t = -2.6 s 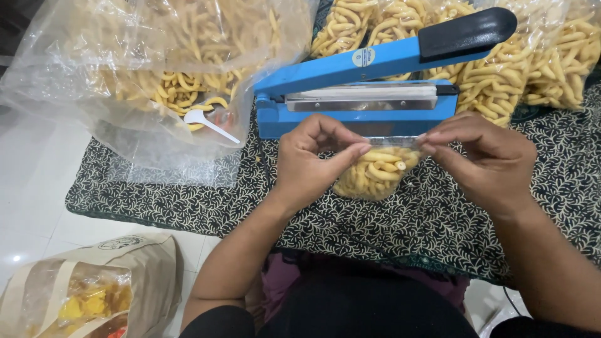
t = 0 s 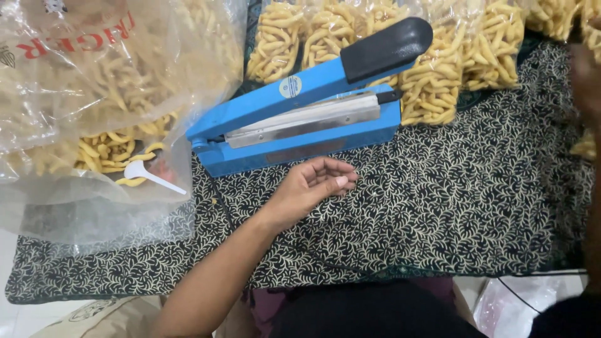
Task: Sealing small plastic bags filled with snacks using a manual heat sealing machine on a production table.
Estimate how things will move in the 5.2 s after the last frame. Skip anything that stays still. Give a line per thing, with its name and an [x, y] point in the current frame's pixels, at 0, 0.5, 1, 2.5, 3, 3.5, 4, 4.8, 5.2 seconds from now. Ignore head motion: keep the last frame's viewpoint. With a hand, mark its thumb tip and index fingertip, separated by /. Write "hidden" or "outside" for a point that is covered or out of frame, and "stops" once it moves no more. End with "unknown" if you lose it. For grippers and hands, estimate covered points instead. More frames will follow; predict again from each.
small clear bag of yellow snacks: [552, 17] [523, 74] [487, 145] [334, 209] [335, 209] [334, 207] [332, 189] stops
left hand: [345, 183]/[352, 170] [346, 183]/[351, 170] [400, 184]/[386, 137] [310, 206]/[304, 193] [311, 211]/[304, 204] [306, 193]/[304, 188] [308, 184]/[301, 166] [330, 220]/[294, 163] [326, 214]/[299, 162]

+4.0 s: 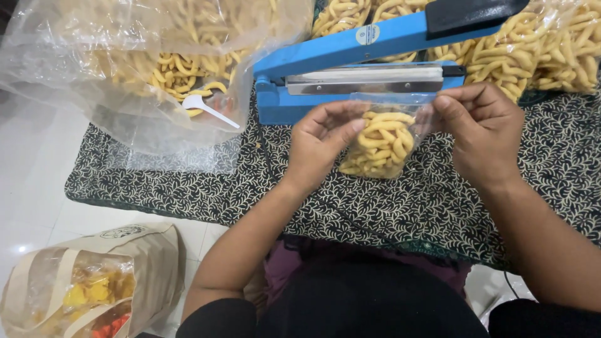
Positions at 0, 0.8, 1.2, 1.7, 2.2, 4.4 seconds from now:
small clear bag of yellow snacks: [381, 139] [382, 142] [382, 141] [382, 140] [376, 132] [375, 128]
left hand: [362, 126]/[358, 110] [371, 171]/[354, 101] [369, 164]/[358, 103] [401, 189]/[351, 106] [380, 171]/[349, 93] [384, 160]/[339, 85]
right hand: [437, 98]/[439, 98] [425, 93]/[426, 91] [424, 91]/[426, 88] [424, 86]/[424, 85] [419, 79]/[425, 67] outside/[457, 25]

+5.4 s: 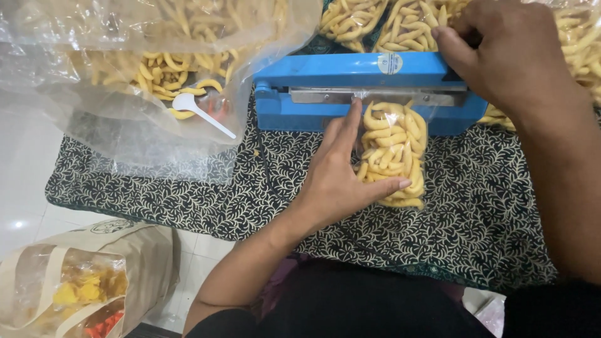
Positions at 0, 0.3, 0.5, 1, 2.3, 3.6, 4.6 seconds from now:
blue heat sealer: [373, 91] [371, 91] [370, 90] [370, 90] hidden [377, 80] [377, 80]
small clear bag of yellow snacks: [393, 150] [392, 146] [392, 145] [391, 145] [397, 151] [398, 154] [413, 212]
left hand: [402, 186]/[354, 96] [396, 184]/[346, 109] [385, 168]/[355, 130] [381, 157]/[374, 142] [398, 166]/[401, 149] [396, 183]/[396, 155] [416, 199]/[423, 188]
right hand: [438, 30]/[455, 45] [435, 37]/[430, 32] [435, 35]/[429, 25] [435, 35]/[432, 22] unknown

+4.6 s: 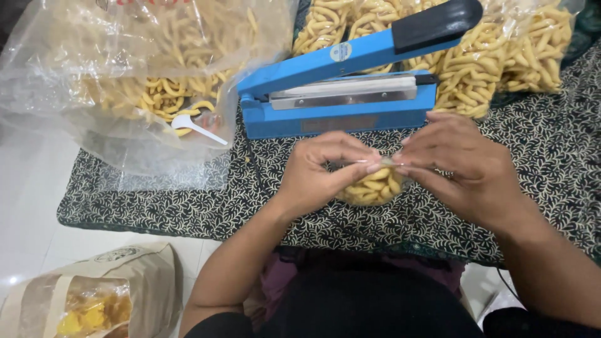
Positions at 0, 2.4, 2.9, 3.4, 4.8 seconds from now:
small clear bag of yellow snacks: [537, 52] [537, 52] [539, 49] [574, 83] [372, 161]
left hand: [371, 168]/[376, 158] [399, 153]/[402, 150] [405, 153]/[410, 154] [422, 146]/[422, 129] [348, 145]/[351, 126]

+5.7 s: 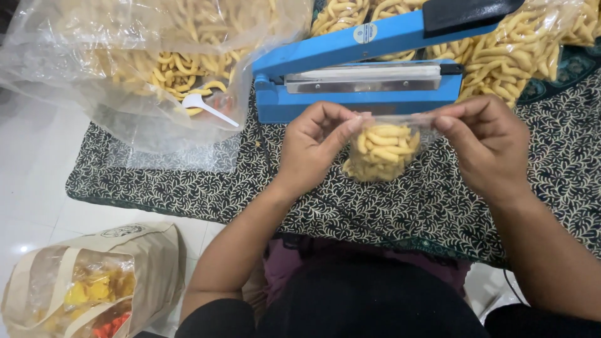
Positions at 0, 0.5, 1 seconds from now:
small clear bag of yellow snacks: [383, 148] [381, 136] [379, 134]
left hand: [357, 123]/[355, 124] [373, 147]/[349, 98] [392, 175]/[348, 104]
right hand: [441, 116]/[444, 120] [430, 88]/[433, 89] [421, 83]/[425, 81]

